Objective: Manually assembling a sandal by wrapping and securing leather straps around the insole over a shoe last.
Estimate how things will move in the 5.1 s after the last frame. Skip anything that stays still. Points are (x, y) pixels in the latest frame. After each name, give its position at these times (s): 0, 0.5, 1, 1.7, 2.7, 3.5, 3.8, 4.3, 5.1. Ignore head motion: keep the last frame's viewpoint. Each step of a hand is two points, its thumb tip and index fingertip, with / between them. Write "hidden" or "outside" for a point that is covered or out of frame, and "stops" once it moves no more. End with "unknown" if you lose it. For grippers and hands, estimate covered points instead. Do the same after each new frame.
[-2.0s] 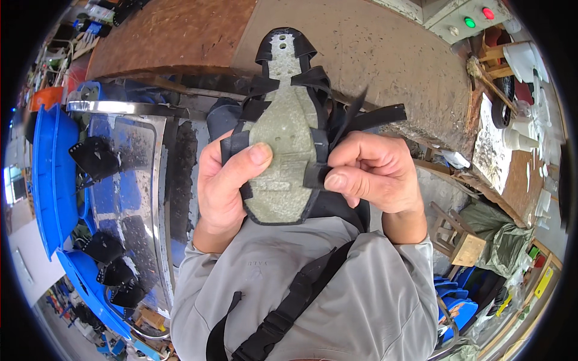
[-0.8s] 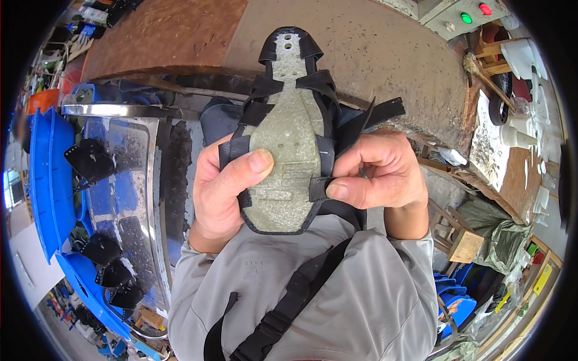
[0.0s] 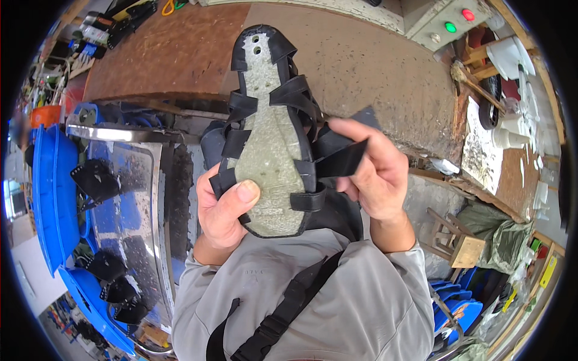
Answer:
black strappy sandal with insole: (269, 137) (281, 143) (282, 148) (279, 145) (263, 141) (270, 144) (274, 145) (282, 146) (266, 138)
left hand: (251, 184)/(264, 153) (254, 195)/(265, 170) (258, 202)/(268, 176) (266, 221)/(261, 198) (242, 224)/(233, 193) (255, 239)/(245, 220) (258, 242)/(250, 222) (266, 252)/(247, 230) (264, 235)/(260, 222)
right hand: (350, 158)/(331, 131) (328, 190)/(342, 200) (325, 192)/(347, 199) (325, 214)/(354, 205) (362, 198)/(328, 168) (319, 204)/(326, 213) (319, 212)/(331, 215) (321, 229)/(332, 220) (293, 207)/(317, 194)

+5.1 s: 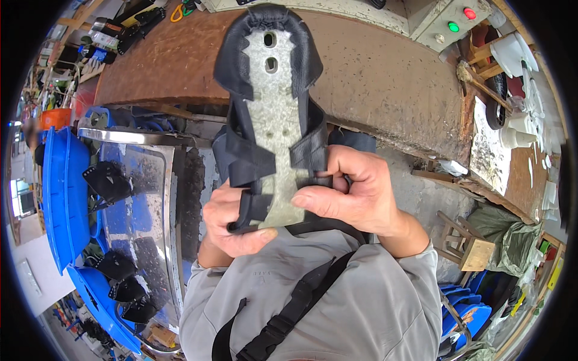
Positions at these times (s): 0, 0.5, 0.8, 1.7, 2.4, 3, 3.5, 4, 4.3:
black strappy sandal with insole: (275, 140) (295, 188) (251, 213) (212, 174) (213, 181) (245, 181) (277, 182) (292, 221) (291, 219)
left hand: (273, 234)/(270, 221) (261, 231)/(264, 214) (252, 205)/(247, 190) (270, 227)/(182, 133) (275, 230)/(229, 172) (206, 153)/(183, 109) (173, 168)/(215, 90) (199, 222)/(202, 160) (200, 240)/(219, 152)
right hand: (302, 206)/(325, 194) (404, 80)/(345, 74) (353, 211)/(337, 142) (327, 189)/(342, 149) (312, 195)/(331, 157) (319, 208)/(315, 163) (374, 178)/(332, 160) (369, 241)/(345, 198) (378, 234)/(350, 196)

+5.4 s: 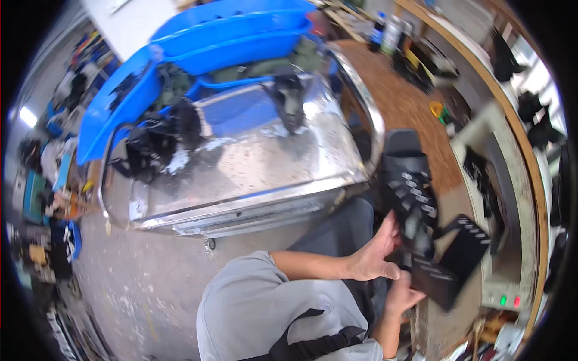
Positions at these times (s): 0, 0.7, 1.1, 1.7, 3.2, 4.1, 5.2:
black strappy sandal with insole: (423, 226) (249, 106) stops
black leather upper with eyelets: (415, 74) (415, 74) (415, 74) (408, 75) (444, 97) (456, 256) (453, 167)
black leather upper with eyelets: (479, 176) (479, 176) (479, 176) (479, 176) (479, 176) (479, 176) (455, 244)
left hand: (399, 269)/(401, 201) (207, 101)/(210, 104) (418, 151)/(415, 141) (401, 71)/(403, 61) (455, 74)/(446, 76) (433, 264)/(439, 225) (456, 138)/(459, 140)
right hand: (403, 260)/(417, 245) (359, 245)/(364, 232) (427, 249)/(433, 247) (414, 269)/(424, 266) (426, 250)/(432, 247) (433, 260)/(432, 257) (445, 276)/(447, 271)

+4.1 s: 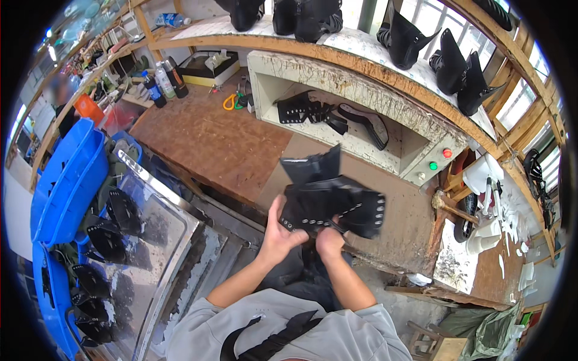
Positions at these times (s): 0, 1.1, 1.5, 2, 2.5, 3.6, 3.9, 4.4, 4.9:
black leather upper with eyelets: (330, 199) (276, 132) (303, 122) (299, 120) (300, 112) stops
black leather upper with eyelets: (309, 111) (332, 182) (337, 199) (337, 199) (337, 199) (327, 219) (308, 244) (276, 252) (304, 276)
gray insole with black edging: (367, 123) (367, 123) (367, 123) (359, 125) (382, 167) (396, 224) stops
left hand: (304, 231)/(281, 197) (261, 107)/(266, 105) (293, 101)/(293, 86) (279, 121)/(286, 113) (313, 174)/(317, 153) (314, 201)/(319, 188) (307, 239)/(315, 220) (272, 249)/(281, 231) (301, 277)/(303, 257)
right hand: (323, 216)/(323, 212) (348, 214)/(347, 210) (370, 164)/(375, 155) (360, 134)/(371, 124) (380, 189)/(404, 176) (372, 221)/(382, 205) (327, 242)/(325, 224) (293, 255)/(290, 244) (318, 268)/(311, 257)

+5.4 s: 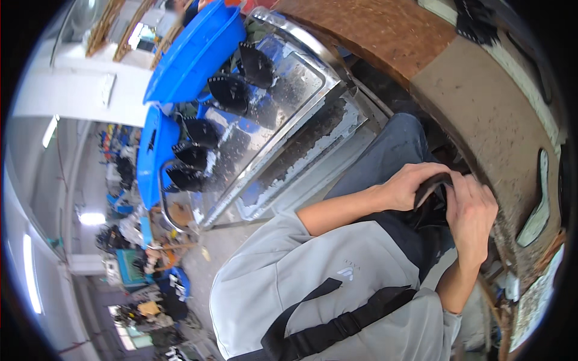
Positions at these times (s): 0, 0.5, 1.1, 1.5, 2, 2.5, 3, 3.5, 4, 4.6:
black leather upper with eyelets: (432, 200) (437, 224) (443, 219) (432, 224) (433, 236) (433, 227) (427, 174) (449, 130) (442, 141) (426, 153)
gray insole with black edging: (538, 203) (538, 203) (538, 203) (538, 203) (538, 203) (543, 187) (533, 203) (445, 213) (438, 200) (437, 206)
left hand: (432, 184)/(448, 172) (430, 207)/(447, 196) (443, 212)/(455, 194) (428, 224)/(441, 202) (413, 232)/(425, 208) (424, 227)/(443, 209) (421, 141)/(426, 130) (436, 107)/(443, 97) (436, 143)/(455, 113) (438, 170)/(458, 122)
right hand: (455, 185)/(458, 170) (502, 194)/(509, 191) (511, 178)/(514, 178) (481, 175)/(483, 172) (463, 220)/(462, 217) (528, 171)/(542, 170) (532, 178)/(541, 180) (445, 194)/(453, 157) (455, 169)/(445, 155) (453, 170)/(442, 161)

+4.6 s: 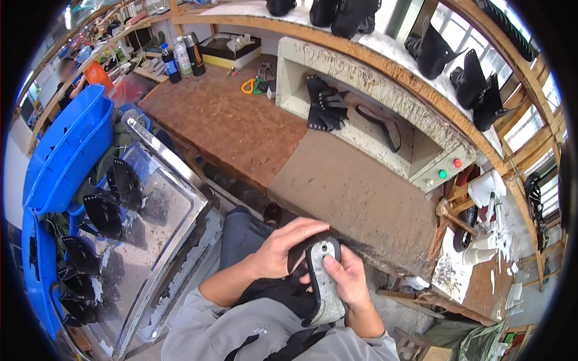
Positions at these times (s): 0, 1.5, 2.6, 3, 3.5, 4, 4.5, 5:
black leather upper with eyelets: (303, 251) (294, 227) (307, 211) (326, 250) (324, 253) (321, 235) (333, 241) (337, 236)
gray insole with black edging: (326, 282) (316, 266) (312, 254) (319, 291) (317, 296) (325, 279) (326, 285) (328, 285)
left hand: (317, 261)/(325, 224) (304, 245)/(309, 209) (304, 225)/(309, 197) (313, 265)/(322, 244) (306, 260)/(319, 257) (320, 249)/(332, 225) (320, 254)/(335, 237) (314, 240)/(336, 236)
right hand: (329, 256)/(317, 252) (314, 239)/(307, 237) (313, 230)/(305, 224) (324, 272)/(313, 254) (319, 276)/(310, 253) (333, 251)/(321, 248) (332, 263)/(319, 258) (340, 259)/(322, 254)

